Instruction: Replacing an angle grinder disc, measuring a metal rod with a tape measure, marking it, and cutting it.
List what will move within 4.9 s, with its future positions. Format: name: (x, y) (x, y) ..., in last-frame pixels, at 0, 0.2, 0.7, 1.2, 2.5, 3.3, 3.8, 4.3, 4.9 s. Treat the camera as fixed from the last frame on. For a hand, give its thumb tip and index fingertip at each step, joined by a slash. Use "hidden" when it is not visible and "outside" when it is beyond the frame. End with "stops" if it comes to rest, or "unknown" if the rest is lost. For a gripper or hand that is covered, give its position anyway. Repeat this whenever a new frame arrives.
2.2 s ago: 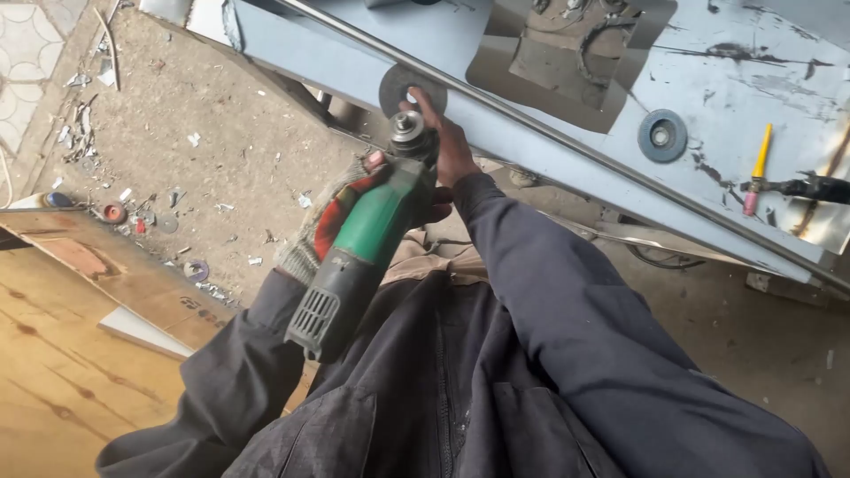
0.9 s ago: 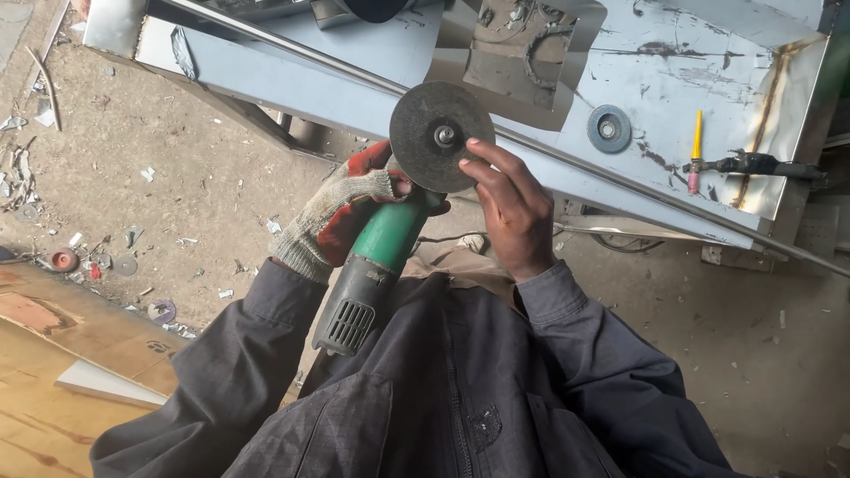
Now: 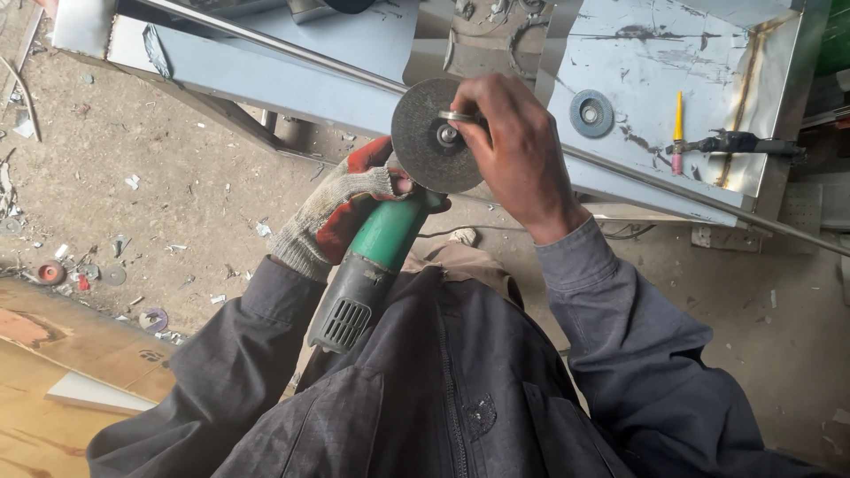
green angle grinder: (384, 242) (382, 241) (376, 239) (378, 236) (450, 242) outside (785, 302) outside outside
dark cutting disc: (445, 135) (440, 135) (440, 133) (441, 130) (536, 130) outside outside hidden hidden
metal flange nut: (460, 117) (441, 133) (445, 133) (447, 129) (541, 130) (808, 209) outside hidden hidden
left hand: (410, 189)/(426, 155) (410, 188)/(427, 145) (367, 192)/(419, 164) (356, 193)/(406, 133) (473, 189)/(482, 136) outside (811, 272)/(813, 259) outside outside
right hand: (452, 123)/(462, 105) (438, 156)/(442, 134) (440, 139)/(474, 145) (460, 150)/(449, 96) (529, 198)/(597, 151) outside outside outside outside

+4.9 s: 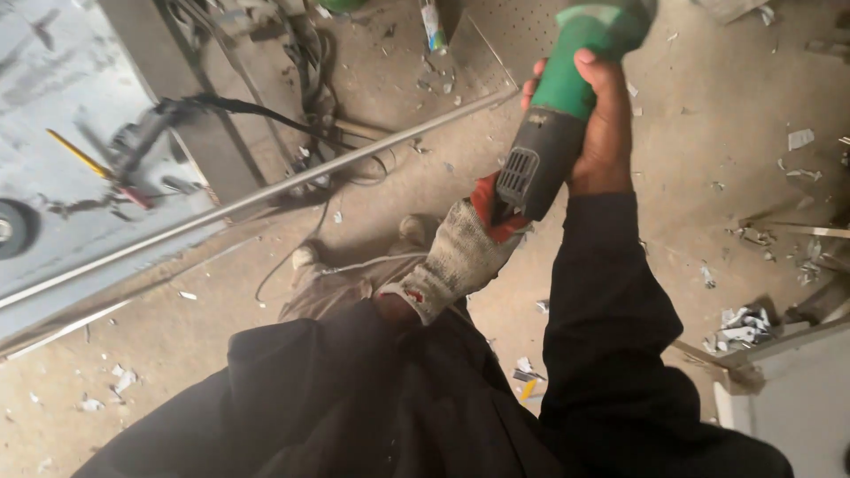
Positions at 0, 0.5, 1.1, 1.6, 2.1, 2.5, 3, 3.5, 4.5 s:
green angle grinder: (562, 101) (582, 138) (498, 164) (474, 175) (470, 178) (467, 176) (466, 175) (461, 179) (471, 183)
dark cutting disc: hidden (549, 49) (433, 110) (411, 119) (410, 120) (408, 121) (406, 117) (405, 123) (419, 121)
metal flange nut: hidden (542, 51) (429, 112) (406, 122) (406, 124) (404, 124) (402, 121) (401, 126) (415, 125)
long metal rod: (226, 211) (235, 196) (202, 175) (215, 166) (212, 167) (207, 171) (208, 173) (205, 176) (223, 166)
left hand: (527, 218)/(510, 173) (393, 162)/(379, 121) (290, 152)/(283, 147) (296, 144)/(281, 143) (297, 144)/(290, 129) (290, 148)/(289, 132) (294, 151)/(290, 138) (295, 151)/(292, 139) (297, 148)/(289, 124)
right hand: (583, 61)/(566, 55) (568, 112)/(572, 92) (481, 155)/(485, 130) (451, 165)/(462, 130) (449, 168)/(457, 133) (445, 167)/(454, 126) (444, 166)/(456, 123) (428, 177)/(450, 128) (453, 176)/(464, 146)

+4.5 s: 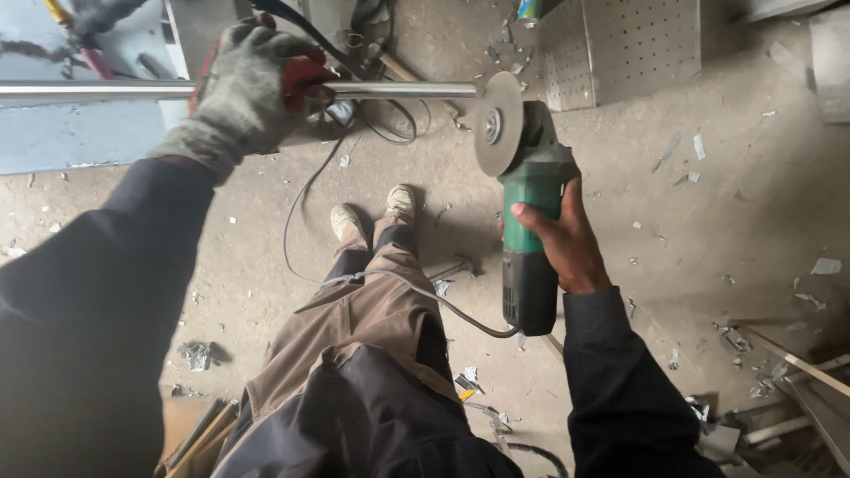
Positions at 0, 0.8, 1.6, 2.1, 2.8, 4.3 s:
green angle grinder: (533, 219) (520, 210) (515, 197) (511, 200) (526, 209) (508, 200)
dark cutting disc: (498, 123) (478, 115) (477, 101) (476, 104) (482, 114) (465, 117)
metal flange nut: (491, 126) (472, 118) (471, 105) (470, 108) (476, 116) (459, 118)
long metal rod: (232, 90) (216, 85) (202, 79) (202, 79) (214, 76) (206, 76)
left hand: (333, 100)/(331, 65) (328, 96)/(324, 76) (324, 90)/(325, 72) (320, 86)/(328, 71) (323, 83)/(316, 75) (315, 83)/(331, 49)
right hand: (517, 208)/(536, 170) (501, 194)/(536, 135) (493, 186)/(535, 126) (490, 185)/(529, 128) (507, 193)/(537, 138) (488, 187)/(518, 139)

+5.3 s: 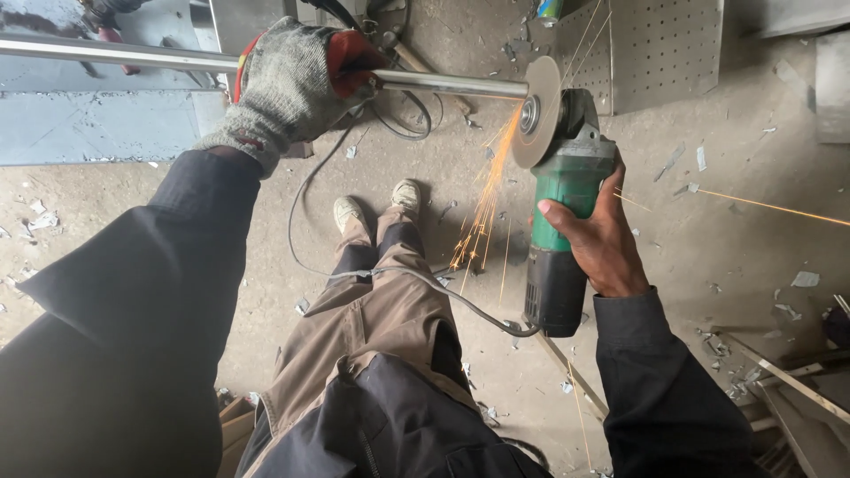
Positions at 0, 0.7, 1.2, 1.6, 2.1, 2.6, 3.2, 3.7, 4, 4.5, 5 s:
green angle grinder: (564, 215) (560, 222) (573, 233) (569, 231) (577, 241) (578, 221) (570, 213) (574, 206) (574, 206) (573, 201) (580, 217)
dark cutting disc: (537, 112) (529, 121) (546, 133) (536, 135) (555, 146) (546, 120) (539, 112) (543, 102) (541, 104) (544, 97) (543, 118)
metal flange nut: (529, 114) (523, 122) (541, 136) (530, 135) (550, 148) (539, 121) (533, 113) (536, 105) (535, 106) (537, 99) (536, 121)
long metal rod: (246, 65) (245, 66) (269, 60) (270, 71) (311, 62) (267, 57) (255, 52) (257, 54) (255, 53) (253, 52) (266, 57)
left hand: (368, 84)/(376, 62) (370, 77)/(373, 70) (364, 66)/(371, 56) (365, 81)/(370, 65) (370, 68)/(373, 51) (369, 68)/(370, 57) (370, 62)/(373, 51) (375, 65)/(378, 46) (374, 67)/(383, 48) (376, 69)/(388, 53) (378, 80)/(383, 53)
right hand: (548, 202)/(589, 141) (544, 205)/(583, 146) (559, 216)/(586, 167) (554, 213)/(585, 152) (570, 230)/(598, 177) (561, 210)/(590, 152) (556, 199)/(596, 134) (557, 190)/(599, 128) (556, 189)/(597, 128) (560, 187)/(596, 125) (566, 203)/(599, 142)

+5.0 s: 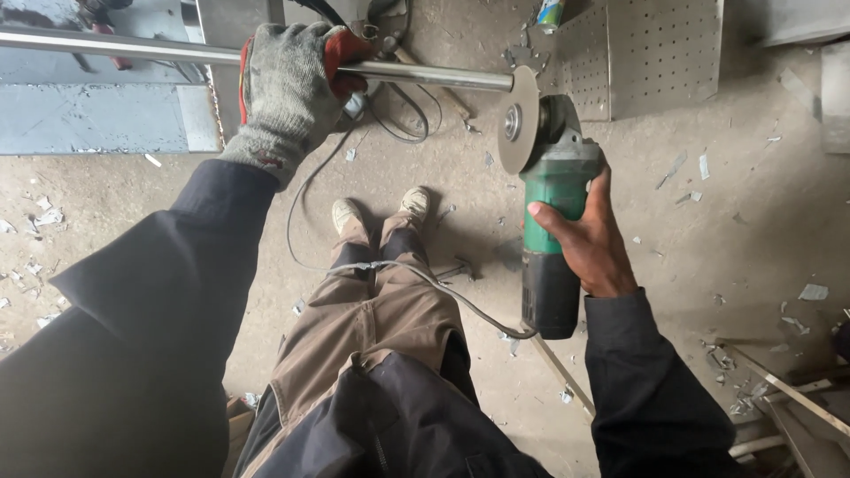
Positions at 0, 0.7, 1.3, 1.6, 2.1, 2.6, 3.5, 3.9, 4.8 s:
green angle grinder: (555, 219) (543, 209) (540, 210) (550, 215) (539, 210) (538, 208) (550, 228) (577, 192) (560, 189)
dark cutting disc: (518, 119) (512, 105) (509, 111) (516, 112) (511, 106) (512, 104) (521, 130) (526, 102) (521, 100)
metal flange nut: (511, 122) (506, 108) (502, 112) (509, 115) (504, 109) (506, 105) (515, 133) hidden hidden
long metal rod: (246, 57) (234, 60) (230, 60) (228, 58) (223, 57) (224, 54) (225, 55) (228, 53) (242, 47)
left hand: (359, 81)/(363, 54) (357, 84)/(358, 55) (355, 84)/(358, 55) (356, 79)/(357, 53) (355, 84)/(356, 59) (357, 80)/(358, 56) (352, 87)/(362, 54) (352, 75)/(364, 56) (337, 60)/(365, 51)
right hand: (539, 204)/(575, 145) (525, 195)/(568, 132) (522, 195)/(561, 138) (532, 200)/(570, 140) (521, 195)/(563, 138) (521, 194)/(567, 134) (532, 214)/(575, 155) (545, 181)/(632, 101) (531, 187)/(617, 122)

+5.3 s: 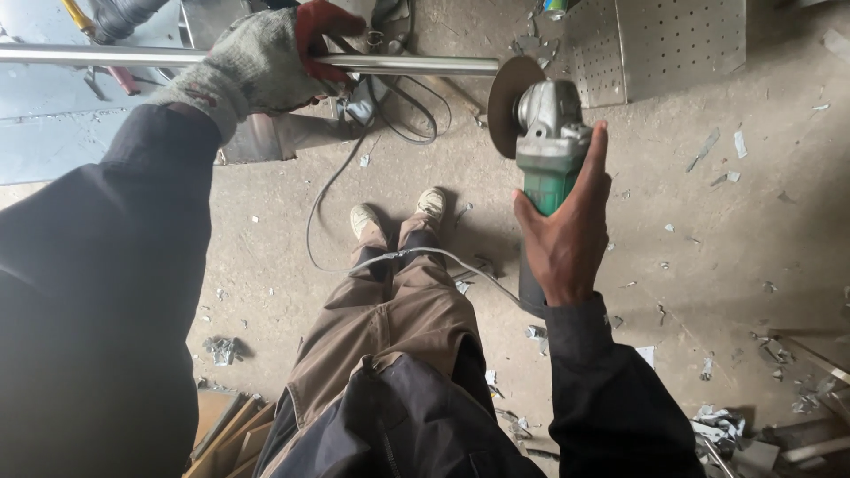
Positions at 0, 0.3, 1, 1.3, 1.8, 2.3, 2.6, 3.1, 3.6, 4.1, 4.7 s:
green angle grinder: (549, 197) (540, 187) (532, 197) (531, 206) (524, 215) (516, 208) (521, 209) (501, 229) (421, 166) outside outside
dark cutting disc: (513, 106) (501, 98) (499, 108) (504, 117) (497, 127) (496, 119) (509, 120) (482, 144) outside outside outside
long metal rod: (242, 60) (235, 60) (236, 60) (238, 60) (238, 58) (237, 56) (234, 61) (219, 55) (38, 69) stops
left hand: (344, 81)/(352, 32) (346, 77)/(340, 55) (341, 70)/(352, 48) (324, 54)/(362, 42) (347, 85)/(346, 69) (336, 53)/(345, 50) (316, 41)/(368, 37) (332, 31)/(357, 24) (310, 194)/(328, 121) outside outside
right hand: (519, 193)/(603, 129) (511, 188)/(591, 120) (505, 197)/(587, 135) (505, 200)/(591, 147) (497, 208)/(581, 157) (490, 201)/(578, 155) (493, 198)/(588, 159) (475, 219)/(561, 179) (373, 131)/(464, 71) (79, 316)/outside outside

